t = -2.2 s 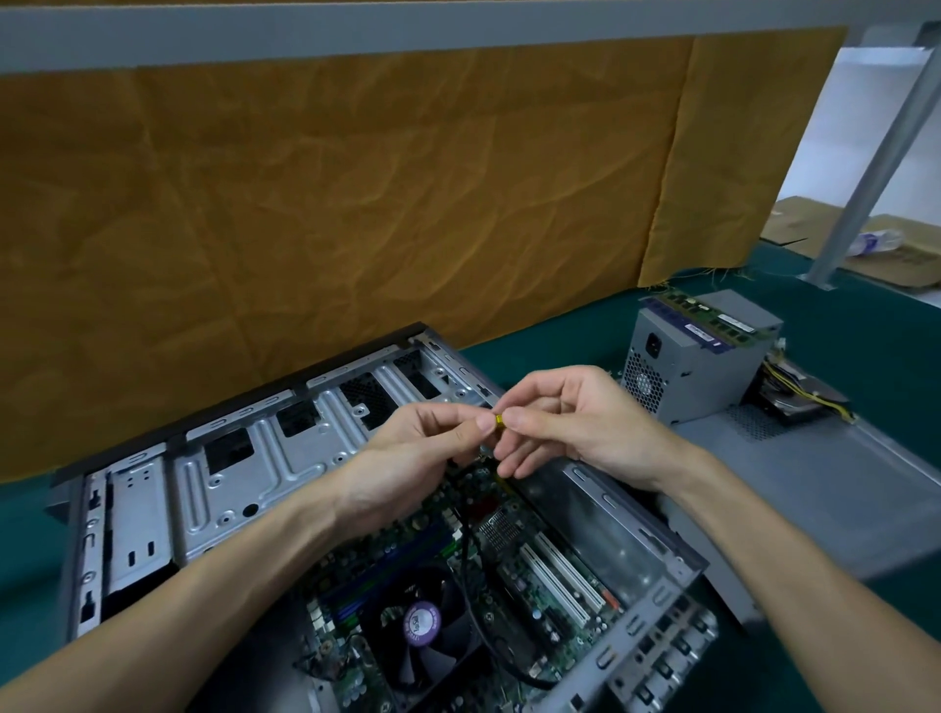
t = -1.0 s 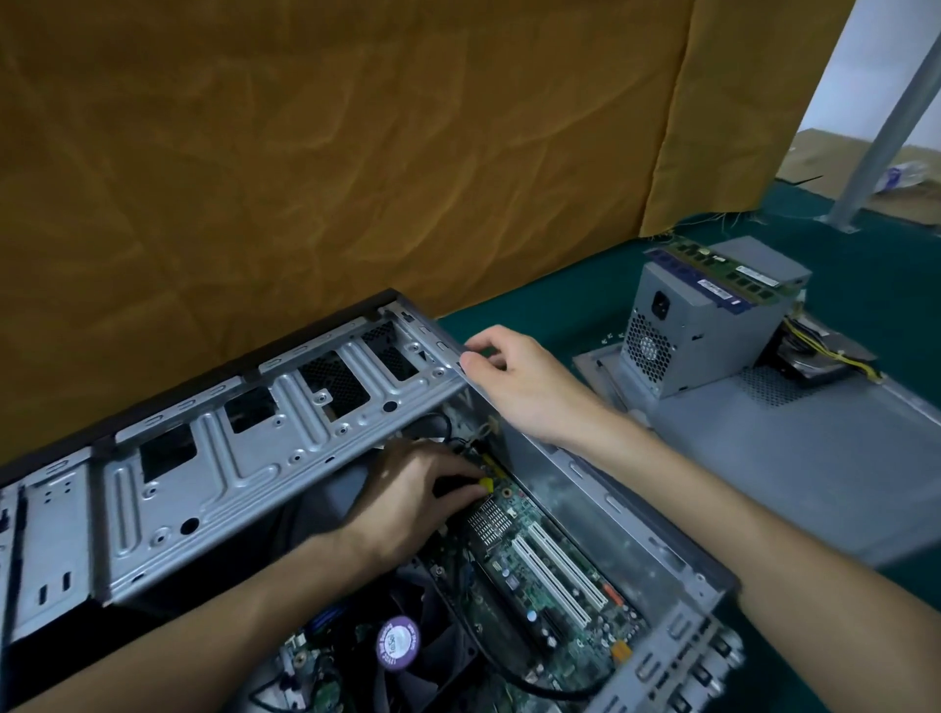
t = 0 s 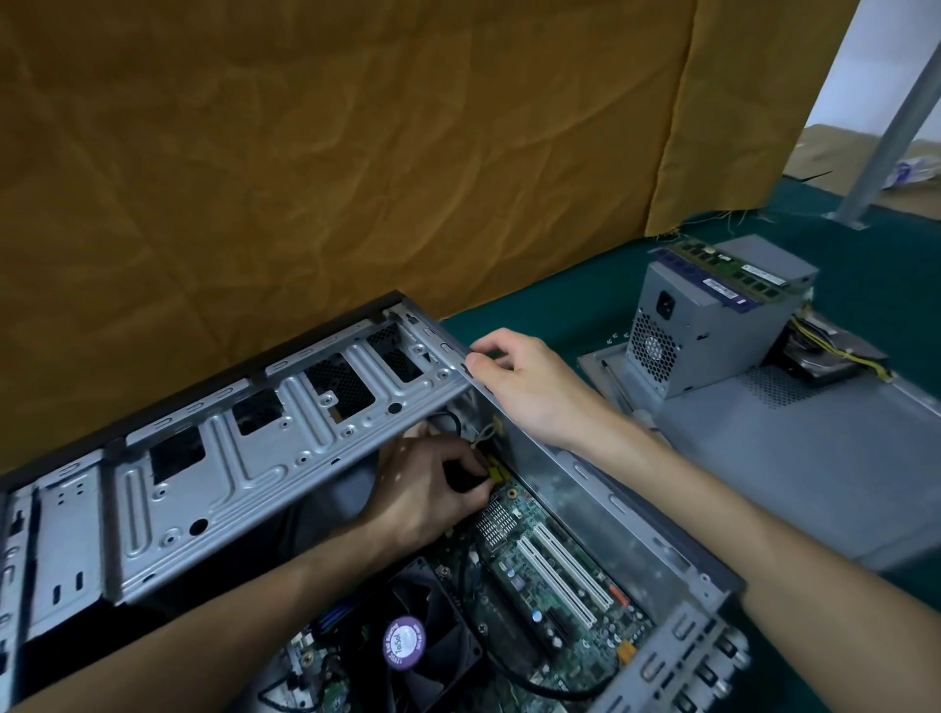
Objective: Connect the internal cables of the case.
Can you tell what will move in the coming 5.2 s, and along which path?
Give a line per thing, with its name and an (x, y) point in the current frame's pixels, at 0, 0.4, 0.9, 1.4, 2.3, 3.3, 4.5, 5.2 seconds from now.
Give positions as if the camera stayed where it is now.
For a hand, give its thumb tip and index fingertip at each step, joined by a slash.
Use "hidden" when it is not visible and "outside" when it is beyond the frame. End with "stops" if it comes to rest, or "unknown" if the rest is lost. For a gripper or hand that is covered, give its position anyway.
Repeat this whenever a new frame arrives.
left hand: (490, 487)/(478, 488) (499, 473)/(501, 471) (511, 464)/(473, 432) (510, 474)/(491, 430) (497, 470)/(492, 465) (502, 465)/(506, 457) (499, 473)/(505, 462) (434, 479)/(515, 451)

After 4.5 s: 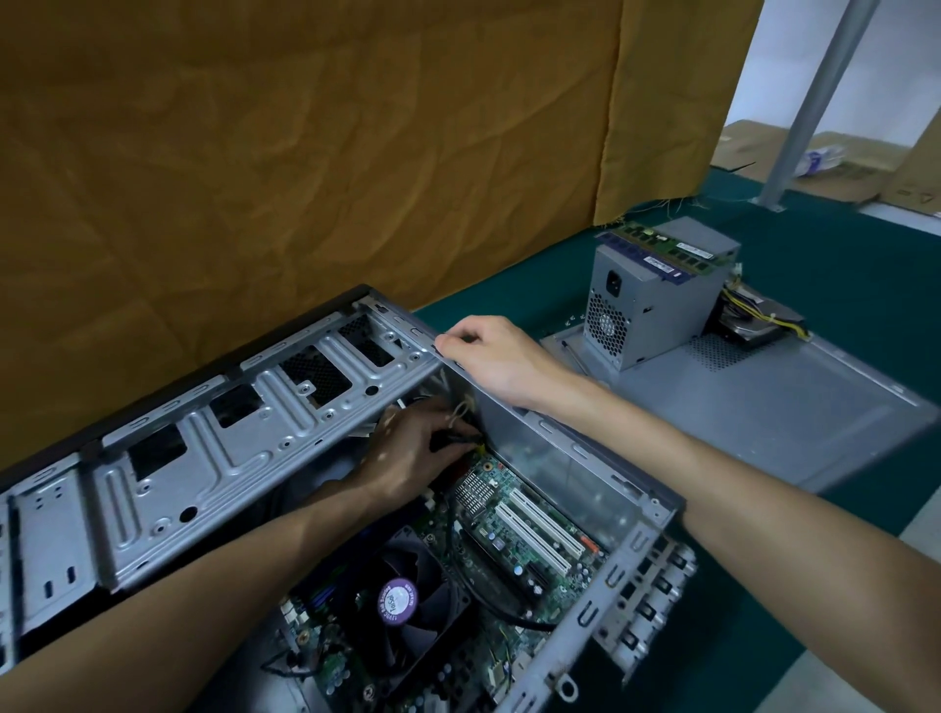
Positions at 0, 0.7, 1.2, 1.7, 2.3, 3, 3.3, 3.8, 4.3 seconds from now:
left hand: (475, 447)/(480, 437) (413, 459)/(488, 424) (433, 467)/(488, 428) (419, 470)/(479, 440) (427, 466)/(472, 414) (439, 456)/(475, 424) (441, 465)/(474, 428) (445, 460)/(475, 423) (427, 465)/(476, 428)
right hand: (436, 331)/(436, 346) (434, 331)/(434, 347) (428, 340)/(443, 360) (444, 370)/(431, 365) (513, 501)/(489, 428) (510, 495)/(505, 482) (503, 486)/(499, 496) (515, 500)/(510, 489) (519, 491)/(483, 437)

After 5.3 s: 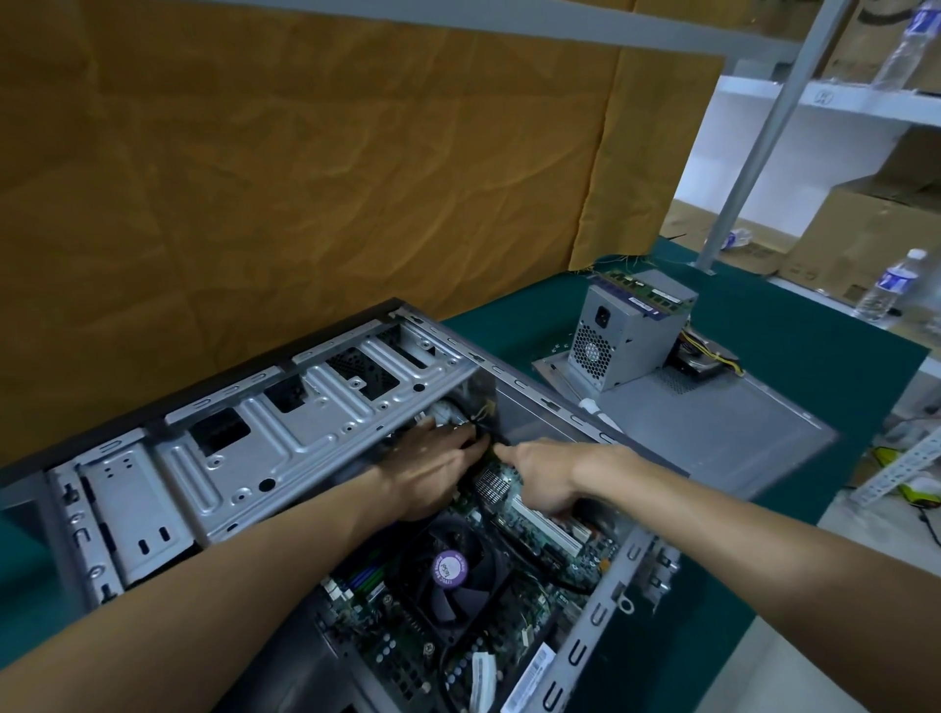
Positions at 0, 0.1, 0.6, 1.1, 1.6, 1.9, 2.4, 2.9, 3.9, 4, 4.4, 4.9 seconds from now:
left hand: (460, 471)/(488, 428) (456, 459)/(489, 431) (468, 446)/(486, 427) (456, 473)/(483, 437) (474, 418)/(484, 435) (491, 409)/(480, 427) (492, 430)/(482, 424) (505, 436)/(486, 440) (496, 441)/(471, 426) (498, 443)/(476, 431) (435, 454)/(450, 440) (444, 441)/(453, 414)
right hand: (545, 478)/(500, 439) (546, 483)/(498, 447) (547, 475)/(496, 441) (533, 483)/(515, 475) (514, 358)/(523, 395) (515, 361)/(535, 396) (506, 366)/(530, 399) (495, 382)/(521, 392) (490, 382)/(521, 393) (493, 376)/(526, 389) (474, 442)/(490, 445) (501, 456)/(509, 478)

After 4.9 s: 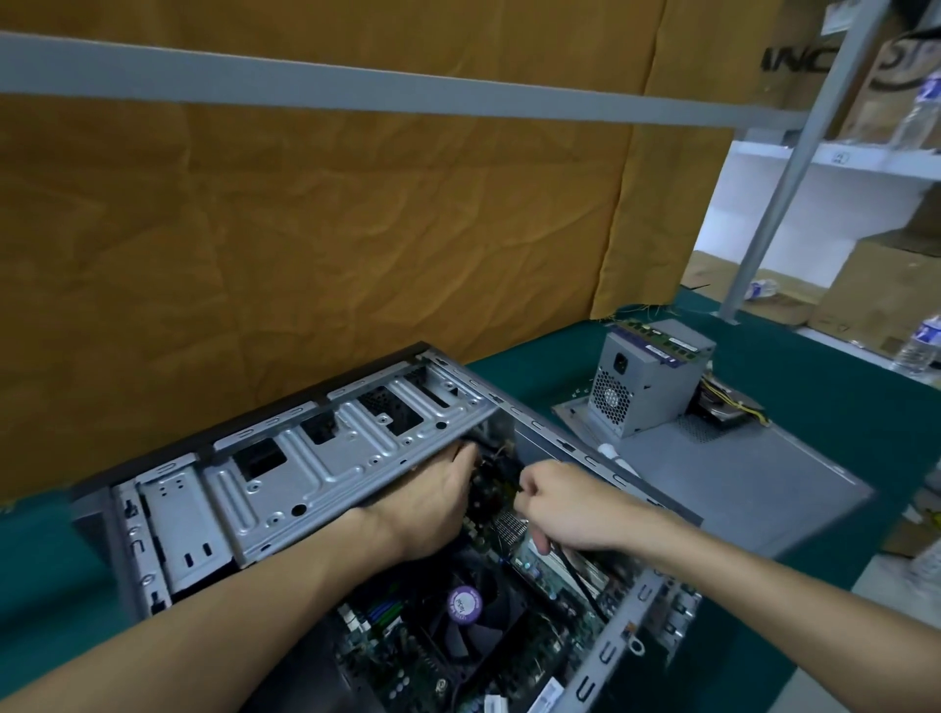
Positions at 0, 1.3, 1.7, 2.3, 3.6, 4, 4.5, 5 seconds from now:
open metal computer case: (419, 544) (419, 544) (419, 544) (419, 544) (375, 556) (396, 556) (409, 562) (418, 544)
black cable with orange connector: (600, 615) (605, 604) (605, 606) (607, 605) (619, 538) (619, 538) (619, 538) (595, 428)
left hand: (463, 478)/(473, 453) (464, 504)/(479, 471) (468, 501)/(478, 476) (468, 501)/(475, 481) (388, 451)/(445, 410) (380, 472)/(415, 437) (468, 491)/(494, 455) (547, 458)/(542, 460)
right hand: (518, 495)/(526, 518) (504, 489)/(523, 508) (501, 488)/(519, 507) (504, 491)/(525, 516) (562, 448)/(580, 445) (550, 414)/(531, 401) (530, 409)/(521, 402) (560, 381)/(532, 386)

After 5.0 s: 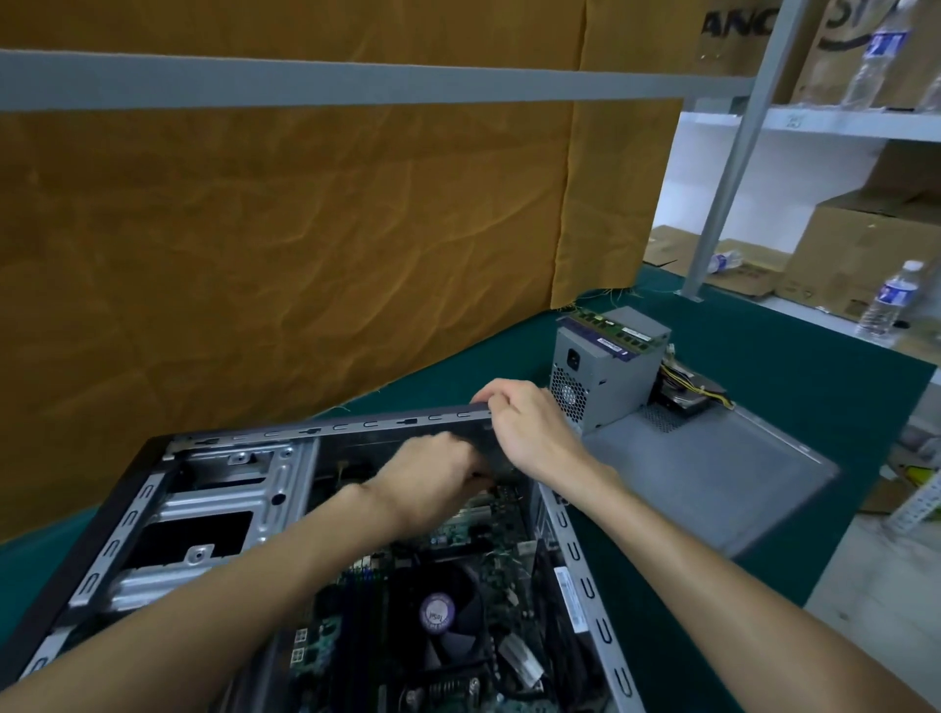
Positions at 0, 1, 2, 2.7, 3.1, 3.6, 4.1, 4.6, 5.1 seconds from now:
black cable with orange connector: (487, 478) (379, 393) (463, 406) (491, 464) (492, 478) (491, 478) hidden hidden hidden
left hand: (491, 476)/(488, 477) (413, 404)/(420, 435) (453, 426)/(461, 448) (459, 471)/(480, 468) (471, 468)/(486, 466) (475, 476)/(493, 476) (462, 473)/(482, 434) (465, 472)/(487, 436) (480, 476)/(502, 461)
right hand: (499, 391)/(472, 398) (425, 384)/(409, 385) (469, 350)/(447, 379) (489, 376)/(480, 408) (491, 376)/(481, 410) stops

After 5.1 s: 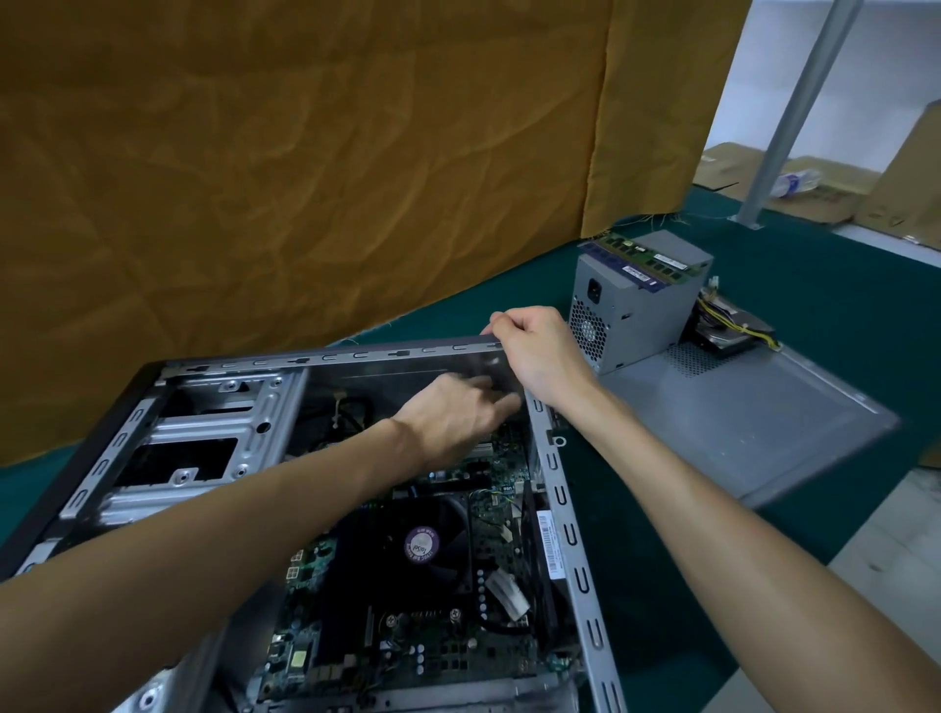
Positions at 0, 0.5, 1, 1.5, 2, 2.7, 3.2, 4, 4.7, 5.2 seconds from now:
black cable with orange connector: hidden (488, 424) (490, 415) (487, 408) (485, 425) (460, 409) (484, 402) (480, 404) (478, 404) (472, 398)
left hand: (482, 412)/(506, 398) (469, 443)/(462, 455) (494, 451)/(494, 411) (487, 463)/(493, 419) (467, 447)/(473, 425) (449, 438)/(466, 416) (439, 442)/(484, 384) (453, 426)/(459, 416) (452, 421)/(458, 421) (456, 423)/(477, 405)
right hand: (498, 310)/(484, 345) (500, 311)/(484, 343) (501, 310)/(484, 342) (499, 313)/(484, 347) (507, 404)/(531, 323) (485, 426)/(477, 418) (506, 447)/(502, 396) (507, 436)/(504, 436) (514, 431)/(512, 439) (490, 380)/(494, 406)

